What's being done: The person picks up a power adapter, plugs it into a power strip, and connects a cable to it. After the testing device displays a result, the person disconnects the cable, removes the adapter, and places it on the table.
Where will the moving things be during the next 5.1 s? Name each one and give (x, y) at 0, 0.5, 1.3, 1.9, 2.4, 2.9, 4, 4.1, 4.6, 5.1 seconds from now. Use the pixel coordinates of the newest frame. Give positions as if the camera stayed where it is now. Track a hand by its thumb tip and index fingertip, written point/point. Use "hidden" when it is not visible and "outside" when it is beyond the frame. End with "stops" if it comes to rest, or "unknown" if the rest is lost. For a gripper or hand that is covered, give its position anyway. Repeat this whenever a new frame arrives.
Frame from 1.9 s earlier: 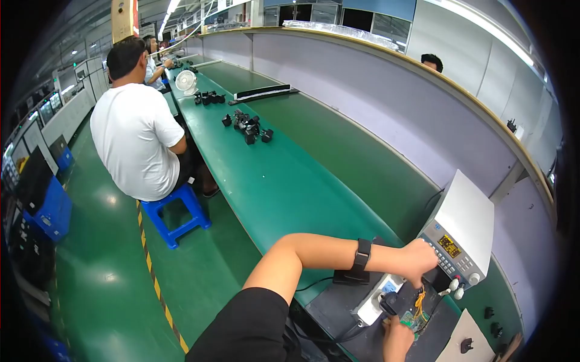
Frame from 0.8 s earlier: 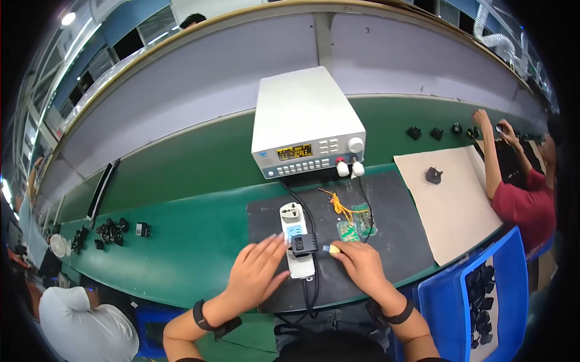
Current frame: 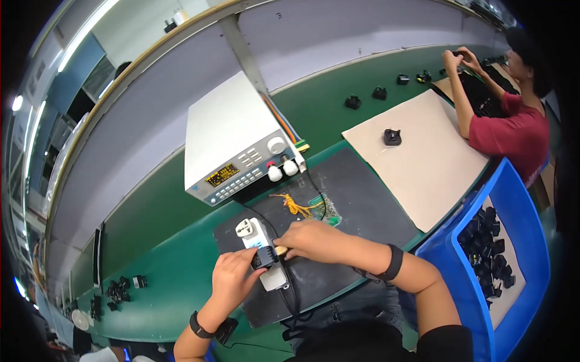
black test cable with yellow USB plug: (281, 250) (282, 250) (282, 250) (277, 216) (266, 215) (257, 216) (257, 216) (257, 216) (265, 215) (289, 247)
black power adapter: (265, 257) (266, 258) (265, 258) (265, 258) (265, 258) (263, 261) (148, 291) stops
black power adapter: (391, 137) (389, 131) (234, 228) (250, 223) (250, 221) (246, 225) stops
black power adapter: (353, 102) (353, 102) (353, 102) (353, 102) (353, 102) (353, 102) (279, 189) (259, 263) stops
left hand: (265, 271)/(258, 250) (264, 273)/(257, 251) (240, 237)/(232, 217) (253, 235)/(246, 221) (252, 238)/(247, 217) (266, 272)/(258, 254) (232, 274)/(215, 252) (258, 279)/(252, 251) (262, 270)/(260, 244) (263, 273)/(257, 248)
right hand: (293, 252)/(281, 240) (382, 139)/(384, 127) (284, 238)/(285, 227) (282, 220)/(278, 213) (273, 220)/(266, 207) (305, 272)/(303, 264) (281, 191)/(275, 176) (258, 253)/(250, 251) (268, 220)/(262, 211) (294, 250)/(286, 241)

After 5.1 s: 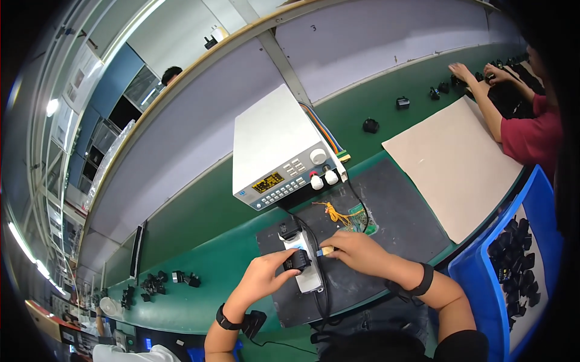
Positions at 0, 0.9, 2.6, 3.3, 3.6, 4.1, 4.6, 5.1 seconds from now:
black test cable with yellow USB plug: (326, 251) (318, 254) (318, 254) (314, 221) (308, 221) stops
black power adapter: (289, 228) (286, 228) (193, 276) (193, 276) (193, 276) (193, 276) (193, 276) hidden
black power adapter: (297, 261) (301, 261) (301, 261) (301, 261) (301, 261) (301, 258) (228, 249) (205, 276)
black power adapter: (371, 126) (371, 126) (281, 226) (288, 226) stops
black power adapter: (402, 103) (402, 103) (402, 103) (402, 103) (402, 103) (402, 103) (402, 103) (350, 130)
left hand: (300, 274)/(296, 250) (293, 242)/(280, 213) (294, 240)/(286, 212) (294, 239)/(286, 219) (294, 239)/(286, 220) (307, 264)/(299, 235) (239, 258)/(226, 251) (214, 279)/(197, 269)
right hand: (331, 254)/(324, 246) (338, 271)/(338, 256) (318, 237)/(313, 226) (316, 227)/(314, 220) (310, 226)/(306, 219) (335, 257)/(336, 242) (346, 269)/(354, 261) (357, 133)/(356, 114)

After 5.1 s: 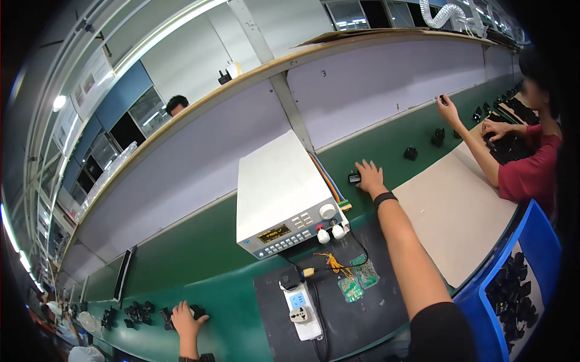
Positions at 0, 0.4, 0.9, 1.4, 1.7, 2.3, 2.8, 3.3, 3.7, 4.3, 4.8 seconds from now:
black test cable with yellow USB plug: (309, 271) (309, 271) (310, 268) (311, 266) (322, 266) (323, 302) (326, 300) (323, 304) stops
black power adapter: (290, 278) (290, 278) (290, 278) (290, 278) (290, 278) (290, 278) (290, 278) (290, 278) (290, 278) (236, 295) (197, 319)
black power adapter: (355, 178) (371, 172) (287, 274) (300, 310) stops
black power adapter: (411, 153) (411, 153) (411, 153) (411, 153) (411, 153) (411, 153) (411, 153) (411, 153) (411, 153) (411, 153) (364, 177)
left hand: (206, 316)/(188, 304) (252, 311)/(238, 282) (294, 280)/(291, 255) (302, 318)/(300, 298) (302, 320)/(299, 300) (303, 322)/(301, 301) (303, 321)/(300, 300) (302, 322)/(300, 300) (297, 313)/(292, 288) (247, 306)/(228, 289) (205, 329)/(185, 315)
right hand: (360, 180)/(360, 161) (366, 187)/(377, 177) (312, 280)/(317, 269) (313, 274)/(310, 263) (322, 277)/(325, 272) (326, 307)/(324, 299) (328, 307)/(323, 297) (326, 309)/(322, 301) (331, 308)/(336, 298) (347, 327)/(356, 320) (364, 187)/(365, 166)

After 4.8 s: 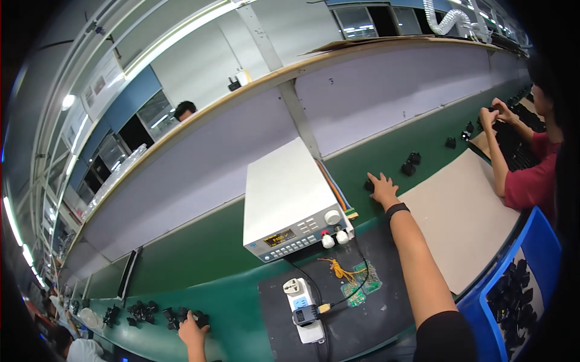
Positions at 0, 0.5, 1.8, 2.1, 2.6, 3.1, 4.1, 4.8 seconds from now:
black test cable with yellow USB plug: (324, 308) (324, 308) (323, 273) (318, 274) stops
black power adapter: (305, 315) (305, 315) (305, 315) (305, 315) (305, 315) (305, 315) (203, 309) hidden
black power adapter: (372, 185) (351, 226) (299, 277) stops
black power adapter: (408, 168) (408, 168) (408, 168) (408, 168) (408, 168) (408, 168) (373, 187) (308, 307)
left hand: (209, 330)/(190, 315) (279, 314)/(268, 289) (300, 289)/(299, 267) (300, 289)/(299, 268) (301, 289)/(299, 269) (302, 289)/(300, 265) (209, 316)/(197, 311) (313, 315)/(312, 286)
right hand: (372, 194)/(373, 174) (368, 226)/(360, 210) (326, 279)/(327, 274) (321, 279)/(319, 273) (322, 278)/(320, 271) (319, 281)/(318, 272) (368, 196)/(369, 176) (324, 288)/(316, 292)

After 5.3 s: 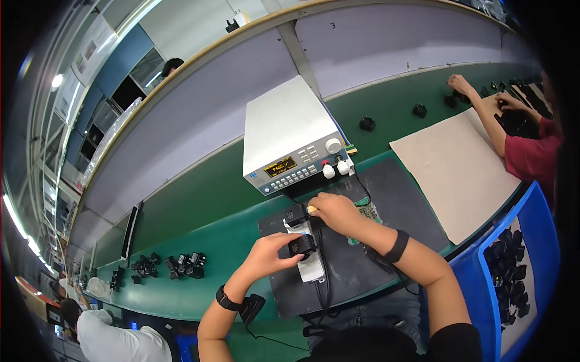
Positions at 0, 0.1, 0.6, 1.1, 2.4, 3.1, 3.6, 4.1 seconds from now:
black test cable with yellow USB plug: (312, 210) (318, 205) (326, 243) (325, 242) (325, 244) (325, 244) (334, 237) (323, 244)
black power adapter: (295, 216) (295, 216) (295, 216) (295, 216) (200, 258) stops
black power adapter: (367, 124) (367, 124) (367, 124) (367, 124) (358, 136) (281, 214) (293, 211) (297, 213)
left hand: (300, 257)/(300, 236) (302, 257)/(303, 235) (303, 262)/(304, 239) (304, 261)/(305, 237) (210, 259)/(195, 243) (290, 229)/(283, 207) (293, 224)/(291, 206) (294, 227)/(292, 206)
right hand: (315, 213)/(312, 204) (320, 210)/(318, 203) (326, 249)/(325, 242) (326, 245)/(329, 238) (357, 148)/(359, 132) (323, 230)/(318, 216) (335, 243)/(332, 235) (322, 251)/(319, 242)

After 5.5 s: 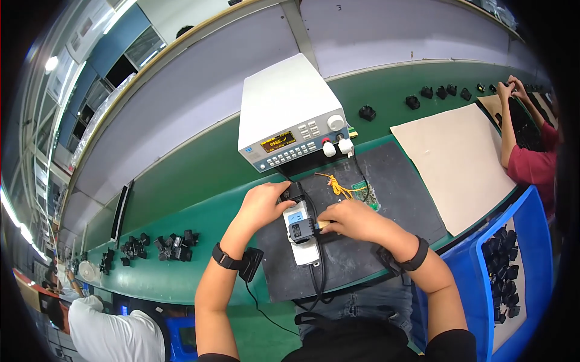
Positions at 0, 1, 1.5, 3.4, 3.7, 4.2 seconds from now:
black test cable with yellow USB plug: (324, 225) (314, 186) (314, 186) (334, 202) (324, 224) (323, 221)
black power adapter: (302, 230) (302, 230) (263, 227) (202, 235) stops
black power adapter: (367, 113) (367, 113) (367, 113) (300, 228) stops
left hand: (294, 205)/(289, 186) (296, 218)/(293, 190) (269, 235)/(258, 215) (302, 244)/(296, 222) (302, 245)/(296, 221) (300, 231)/(294, 200)
right hand: (324, 229)/(322, 222) (324, 208)/(322, 188) (346, 264)/(343, 245) (333, 201)/(330, 193) (327, 229)/(322, 219) (335, 229)/(337, 215)

